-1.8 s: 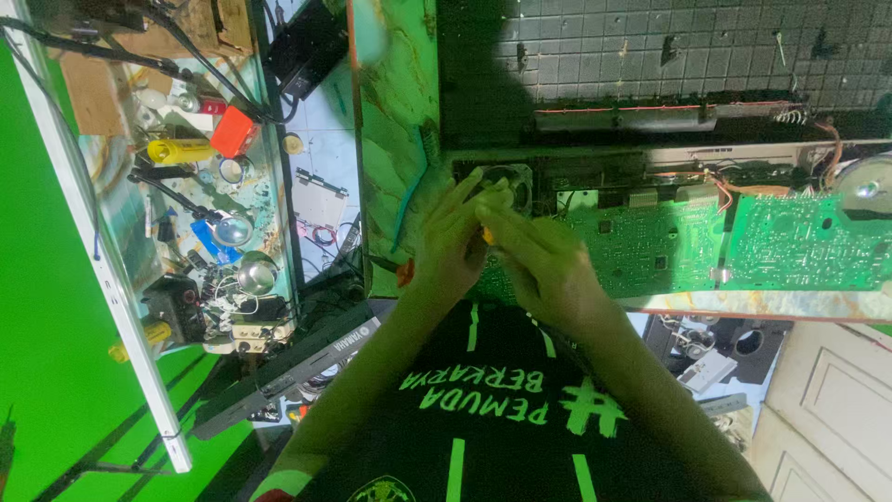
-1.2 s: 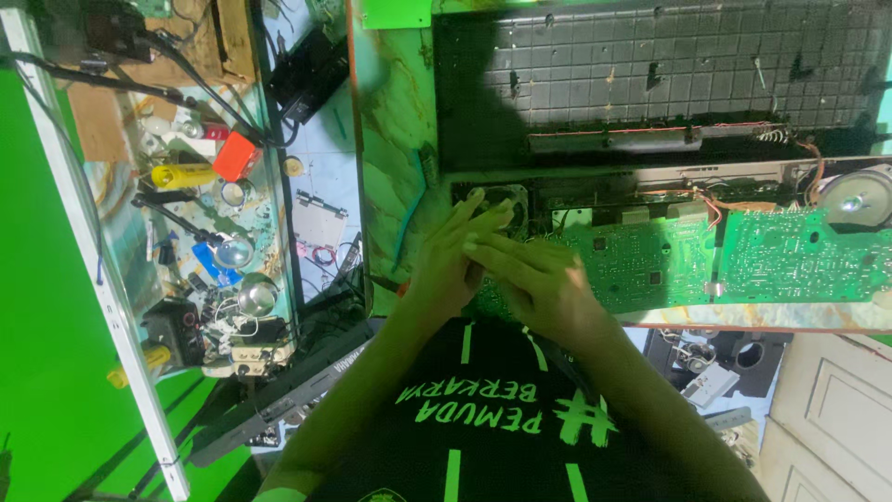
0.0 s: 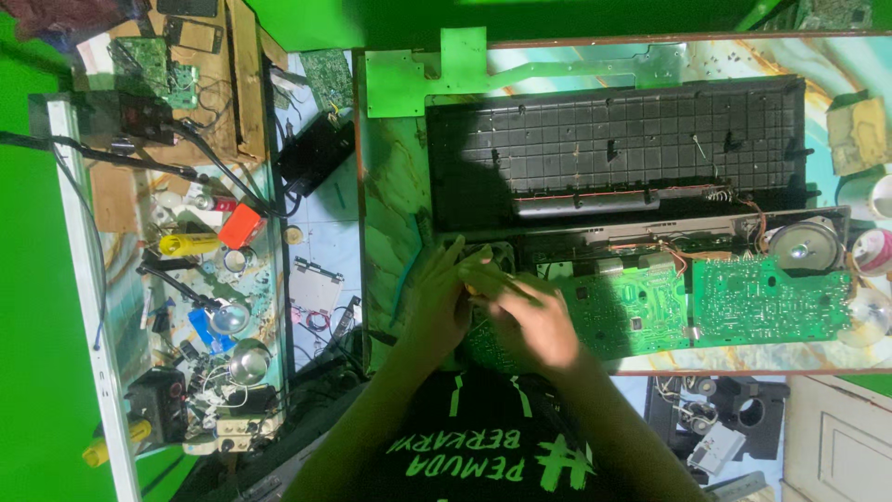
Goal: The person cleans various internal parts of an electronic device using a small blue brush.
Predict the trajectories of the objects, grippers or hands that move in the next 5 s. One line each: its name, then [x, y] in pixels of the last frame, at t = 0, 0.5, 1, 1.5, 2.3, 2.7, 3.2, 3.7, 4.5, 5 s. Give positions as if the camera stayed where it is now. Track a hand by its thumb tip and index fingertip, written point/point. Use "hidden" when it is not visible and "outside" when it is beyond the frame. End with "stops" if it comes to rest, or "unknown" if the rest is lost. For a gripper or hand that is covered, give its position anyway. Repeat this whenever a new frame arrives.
orange and black screwdriver: [464, 287] [463, 290] [482, 285] [490, 290] [459, 277] [456, 273] [479, 284] [502, 285] [705, 354] outside
left hand: [472, 290]/[485, 259] [474, 287]/[481, 251] [481, 285]/[486, 260] [481, 286]/[497, 270] [474, 280]/[481, 265] [466, 280]/[461, 277] [484, 292]/[479, 269] [494, 293]/[488, 288] [611, 327]/[614, 319] [741, 335]/[755, 329]
right hand: [500, 311]/[495, 310] [487, 302]/[481, 296] [494, 301]/[494, 297] [502, 306]/[502, 293] [537, 287]/[538, 262] [526, 293]/[534, 276] [525, 294]/[536, 275] [517, 307]/[522, 275] [681, 346]/[679, 340] [803, 370]/[785, 363]

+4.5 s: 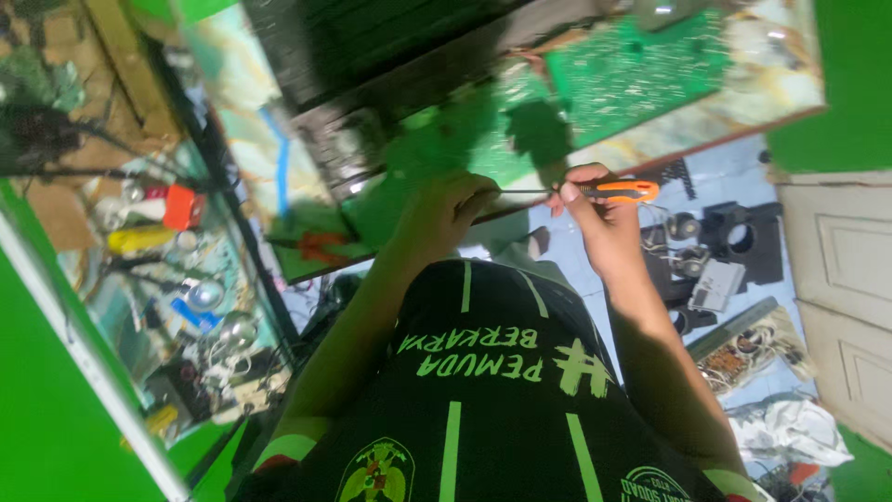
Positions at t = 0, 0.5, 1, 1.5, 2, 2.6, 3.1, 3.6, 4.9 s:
orange and black screwdriver: [585, 190] [765, 206] [797, 190] [839, 110] [851, 79] [859, 62] [868, 55] [652, 112] [483, 160]
left hand: [491, 196]/[493, 188] [600, 157]/[612, 145] [668, 80]/[684, 57] [712, 46]/[715, 22] [648, 79]/[647, 87] [691, 56]/[689, 50] [668, 67]/[663, 56] [460, 162]/[459, 147] [343, 194]/[349, 179]
right hand: [562, 191]/[562, 186] [665, 169]/[651, 169] [732, 104]/[721, 94] [749, 58]/[748, 46] [756, 50]/[751, 42] [758, 42]/[750, 38] [731, 53]/[714, 44] [531, 129]/[523, 120] [373, 192]/[372, 181]

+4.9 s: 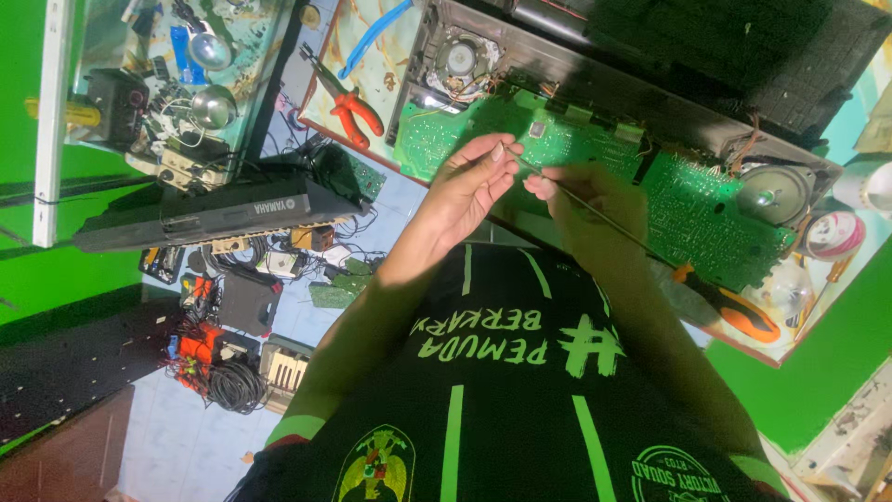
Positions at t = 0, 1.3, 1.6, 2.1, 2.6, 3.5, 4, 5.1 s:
orange and black screwdriver: [669, 265] [651, 295] [649, 295] [649, 275] [623, 251] [596, 202] [597, 164] [593, 151]
left hand: [495, 151]/[507, 140] [521, 162]/[528, 158] [533, 174]/[537, 168] [533, 182]/[541, 160] [500, 178]/[502, 165] [495, 190]/[504, 172] stops
right hand: [539, 187]/[545, 176] [568, 205]/[566, 196] [590, 220]/[583, 210] [581, 209]/[575, 202] [557, 196]/[556, 198] [541, 172]/[542, 173] [537, 164]/[539, 161] [533, 158]/[536, 156]

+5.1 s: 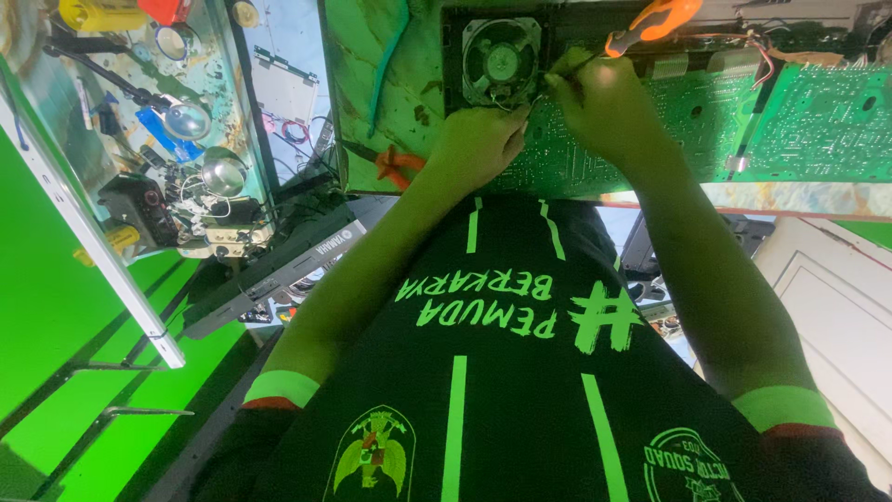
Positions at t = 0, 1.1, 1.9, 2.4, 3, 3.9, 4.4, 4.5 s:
orange and black screwdriver: [623, 42] [567, 68] [562, 109] [544, 139] [527, 144] [511, 121] [517, 116] [516, 110]
left hand: [521, 133]/[525, 108] [530, 113]/[525, 54] [539, 116]/[558, 82] [527, 143]/[552, 78] [530, 137]/[548, 99] [510, 127]/[526, 77] [510, 126]/[545, 84] [521, 113]/[530, 77]
right hand: [551, 79]/[555, 76] [534, 89]/[532, 82] [591, 117]/[572, 80] [537, 157]/[549, 134] [536, 159]/[519, 124] [512, 129]/[514, 105] [539, 112]/[517, 101] [542, 111]/[523, 96]

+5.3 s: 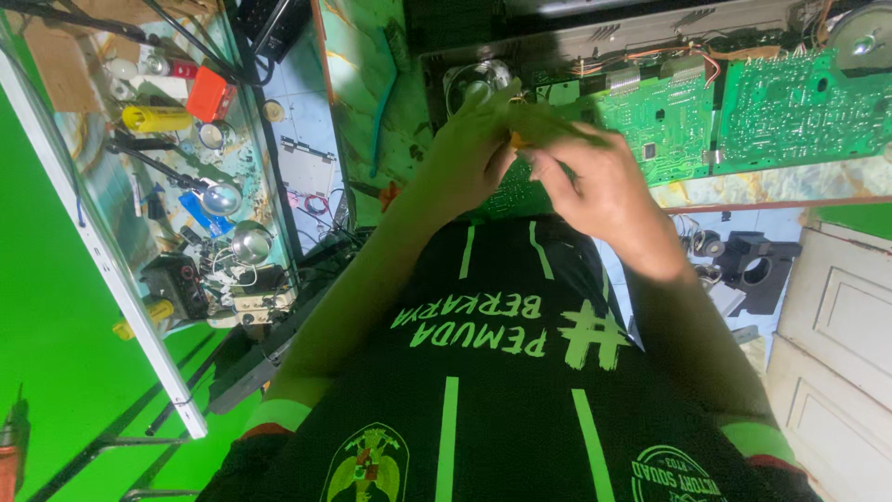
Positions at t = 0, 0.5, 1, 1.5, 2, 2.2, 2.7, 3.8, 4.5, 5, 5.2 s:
orange and black screwdriver: [517, 139] [538, 129] [541, 135] [530, 147] [526, 140] [535, 143] [531, 158] [468, 101] [463, 100] [437, 119] [459, 146]
left hand: [515, 143]/[517, 130] [531, 135]/[535, 115] [535, 135]/[540, 118] [530, 143]/[535, 116] [526, 144]/[537, 110] [529, 140]/[549, 110] [528, 154]/[552, 133] [499, 100]/[482, 70] [494, 108]/[483, 75] [449, 123]/[449, 139] [479, 148]/[474, 171]
right hand: [529, 145]/[523, 157] [542, 143]/[540, 117] [537, 147]/[539, 150] [532, 145]/[527, 147] [528, 148]/[535, 124] [526, 152]/[545, 128] [531, 164]/[532, 150] [526, 136]/[543, 89] [527, 126]/[545, 81] [611, 126]/[611, 113] [648, 146]/[652, 138]

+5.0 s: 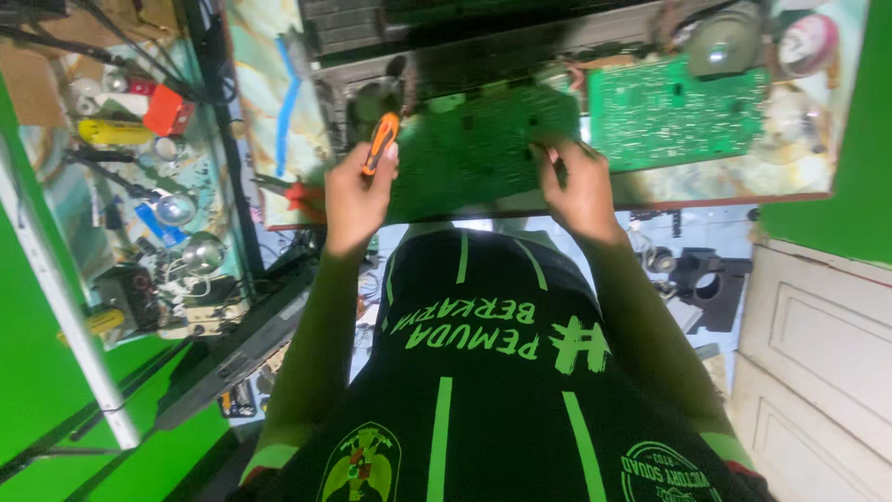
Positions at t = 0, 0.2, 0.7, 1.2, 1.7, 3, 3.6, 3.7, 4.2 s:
orange and black screwdriver: [379, 148] [401, 172] [439, 198] [434, 183] [457, 177] [476, 138] [479, 134] [485, 137] [491, 115]
left hand: [390, 151]/[392, 165] [420, 174]/[417, 196] [451, 207]/[450, 216] [446, 184]/[450, 198] [470, 184]/[469, 198] [478, 150]/[472, 140] [485, 146]/[474, 140] [486, 148]/[477, 132] [504, 112]/[497, 93]
right hand: [539, 151]/[538, 140] [571, 169]/[574, 162] [623, 186]/[624, 185] [656, 157]/[654, 150] [617, 145]/[613, 138] [565, 155]/[570, 115] [571, 163]/[577, 117] [601, 155]/[607, 127] [625, 164]/[627, 157]

